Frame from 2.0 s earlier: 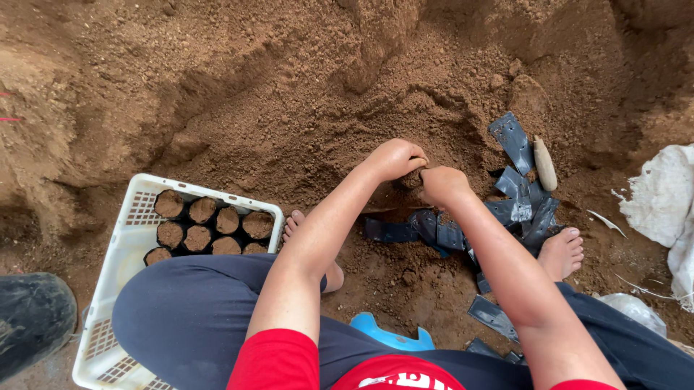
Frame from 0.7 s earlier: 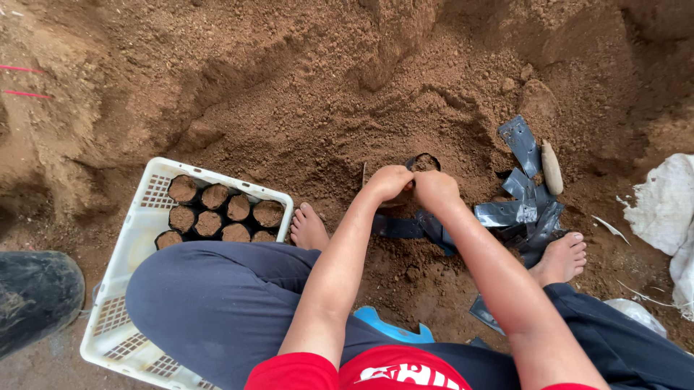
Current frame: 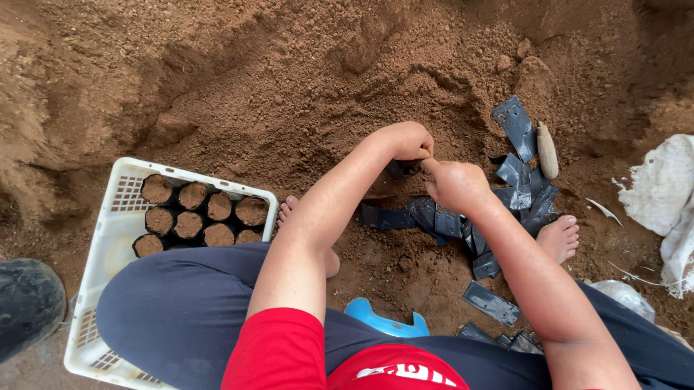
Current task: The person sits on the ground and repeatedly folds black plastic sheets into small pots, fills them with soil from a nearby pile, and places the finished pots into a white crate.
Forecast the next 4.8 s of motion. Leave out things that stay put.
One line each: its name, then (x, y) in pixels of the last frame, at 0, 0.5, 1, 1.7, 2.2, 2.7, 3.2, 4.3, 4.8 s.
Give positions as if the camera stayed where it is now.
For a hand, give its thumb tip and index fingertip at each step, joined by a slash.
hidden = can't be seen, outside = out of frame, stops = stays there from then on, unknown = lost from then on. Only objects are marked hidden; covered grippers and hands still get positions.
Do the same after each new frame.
left hand: (425, 157)/(427, 157) (421, 162)/(426, 162) (416, 144)/(421, 136) (386, 157)/(382, 166) (365, 111)/(362, 121) (428, 92)/(425, 93) (396, 165)/(399, 152) (384, 141)/(384, 139) (392, 157)/(385, 163)
right hand: (431, 183)/(426, 163) (428, 182)/(424, 166) (420, 173)/(424, 161) (412, 152)/(420, 162) (444, 128)/(447, 138) (446, 101)/(427, 102) (445, 110)/(435, 117) (426, 158)/(434, 156) (422, 158)/(428, 163)

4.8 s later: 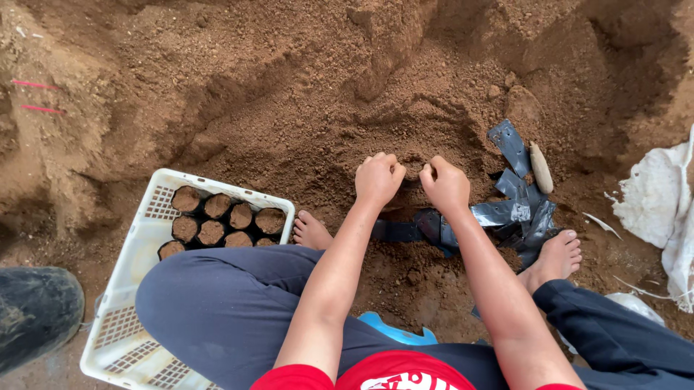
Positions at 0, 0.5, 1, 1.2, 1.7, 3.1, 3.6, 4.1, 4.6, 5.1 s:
black plastic pot with soil: (412, 174) (410, 172) (431, 166) (430, 169) (430, 155) (155, 327) (189, 322) (203, 320) (194, 330) hidden
left hand: (400, 166)/(394, 173) (398, 170)/(393, 177) (405, 144)/(426, 129) (401, 140)/(447, 148) (451, 186)/(429, 132) (177, 315)/(143, 335) (208, 313)/(180, 323) (180, 318)/(195, 315) (109, 315)/(120, 290) (396, 129)/(385, 93)
right hand: (427, 166)/(432, 171) (425, 167)/(431, 166) (459, 139)/(460, 150) (479, 122)/(470, 137) (473, 191)/(470, 142) (135, 288)/(122, 258) (161, 230)/(153, 206) (203, 205)/(196, 182) (205, 193)/(189, 173) (478, 129)/(475, 120)

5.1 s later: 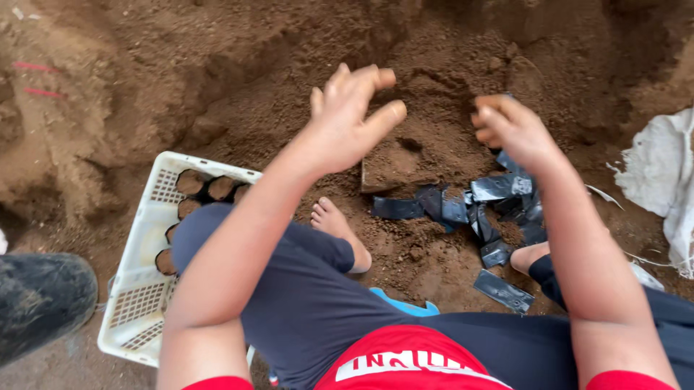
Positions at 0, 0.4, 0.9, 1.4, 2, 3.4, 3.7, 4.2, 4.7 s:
black plastic planting bag: (498, 187) (503, 191) (461, 155) (460, 148) (448, 142) (411, 147) (407, 144) (417, 134) (418, 148)
left hand: (401, 112)/(389, 78) (447, 175)/(436, 168) (451, 178)/(449, 168) (452, 158)/(445, 154) (424, 141)/(426, 145) (404, 152)/(389, 157) (395, 148)/(393, 145) (404, 151)/(394, 136) (401, 155)/(389, 157)
right hand: (482, 115)/(479, 107) (488, 191)/(489, 179) (468, 147)/(462, 148) (459, 152)/(453, 156) (456, 156)/(465, 160) (426, 151)/(436, 161) (417, 159)/(427, 155) (423, 154)/(441, 136) (429, 150)/(443, 154)

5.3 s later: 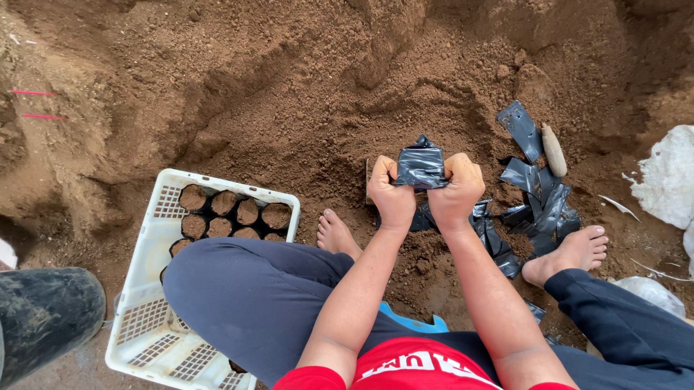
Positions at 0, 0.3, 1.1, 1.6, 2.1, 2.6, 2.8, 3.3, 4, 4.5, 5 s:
black plastic planting bag: (421, 167) (413, 180) (416, 161) (409, 151) (406, 150) (400, 120) (422, 107) (455, 124) (427, 163) (411, 165) (414, 167)
left hand: (408, 169)/(394, 176) (401, 185)/(402, 171) (395, 159)/(405, 151) (389, 147)/(397, 138) (386, 160)/(394, 142) (391, 123)/(396, 114) (414, 119)/(419, 112) (440, 131)/(455, 108) (409, 160)/(428, 149) (396, 165)/(408, 149) (401, 157)/(411, 146)
right hand: (435, 164)/(446, 172) (419, 179)/(425, 169) (442, 113)/(444, 121) (471, 164)/(471, 177) (469, 122)/(454, 126) (478, 97)/(450, 96) (485, 91)/(460, 93) (479, 107)/(470, 95) (438, 172)/(443, 164) (420, 179)/(418, 159) (450, 159)/(453, 156)

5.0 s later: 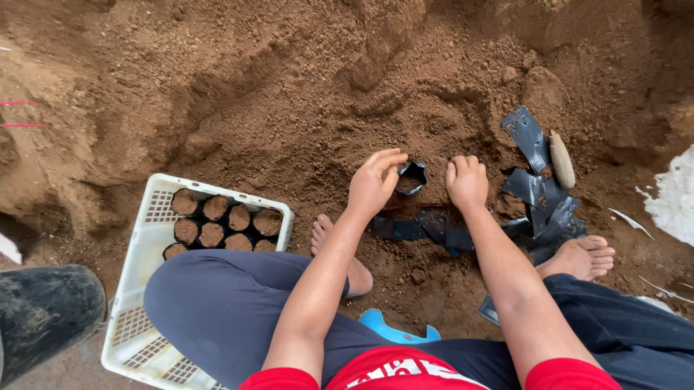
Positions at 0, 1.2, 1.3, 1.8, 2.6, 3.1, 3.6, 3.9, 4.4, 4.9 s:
black plastic planting bag: (410, 178) (412, 175) (411, 174) (416, 176) (395, 187) (431, 172) (436, 180) (436, 189) (449, 184) (449, 183)
left hand: (396, 167)/(407, 156) (407, 173)/(402, 158) (406, 176)/(404, 162) (406, 174)/(403, 167) (386, 158)/(387, 154) (381, 146)/(421, 145) (376, 154)/(428, 161) (389, 159)/(434, 168) (403, 162)/(446, 174) (386, 158)/(438, 156)
right hand: (451, 166)/(455, 163) (440, 152)/(444, 146) (421, 184)/(423, 176) (414, 203)/(414, 202) (390, 191)/(401, 184) (435, 173)/(443, 173) (432, 203)/(447, 190) (435, 185)/(438, 189) (450, 187)/(454, 185) (454, 183)/(449, 179)

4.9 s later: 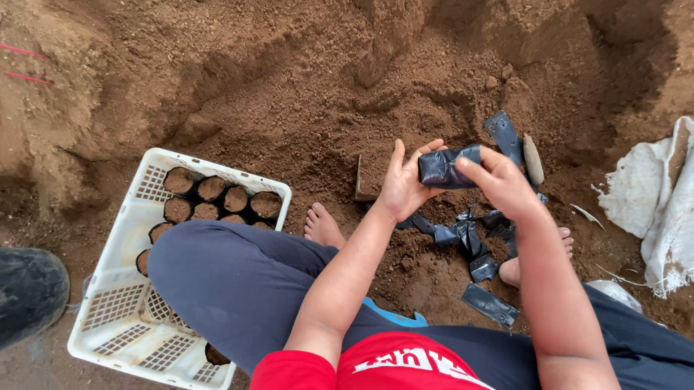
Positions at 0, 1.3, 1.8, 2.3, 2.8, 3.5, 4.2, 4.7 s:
black plastic planting bag: (449, 168) (391, 181) (409, 181) (409, 181) (409, 175) (405, 180) (407, 181) (400, 178)
left hand: (397, 140)/(442, 141) (366, 153)/(368, 152) (386, 120)/(369, 115) (441, 116)/(437, 117) (406, 171)/(415, 166) (396, 171)/(401, 162) (407, 162)/(406, 161) (393, 165)/(386, 164)
right hand: (460, 162)/(453, 161) (387, 185)/(394, 180) (457, 137)/(452, 132) (469, 126)/(452, 124) (482, 131)/(460, 126) (441, 118)/(434, 123) (428, 193)/(426, 170) (420, 193)/(409, 166)

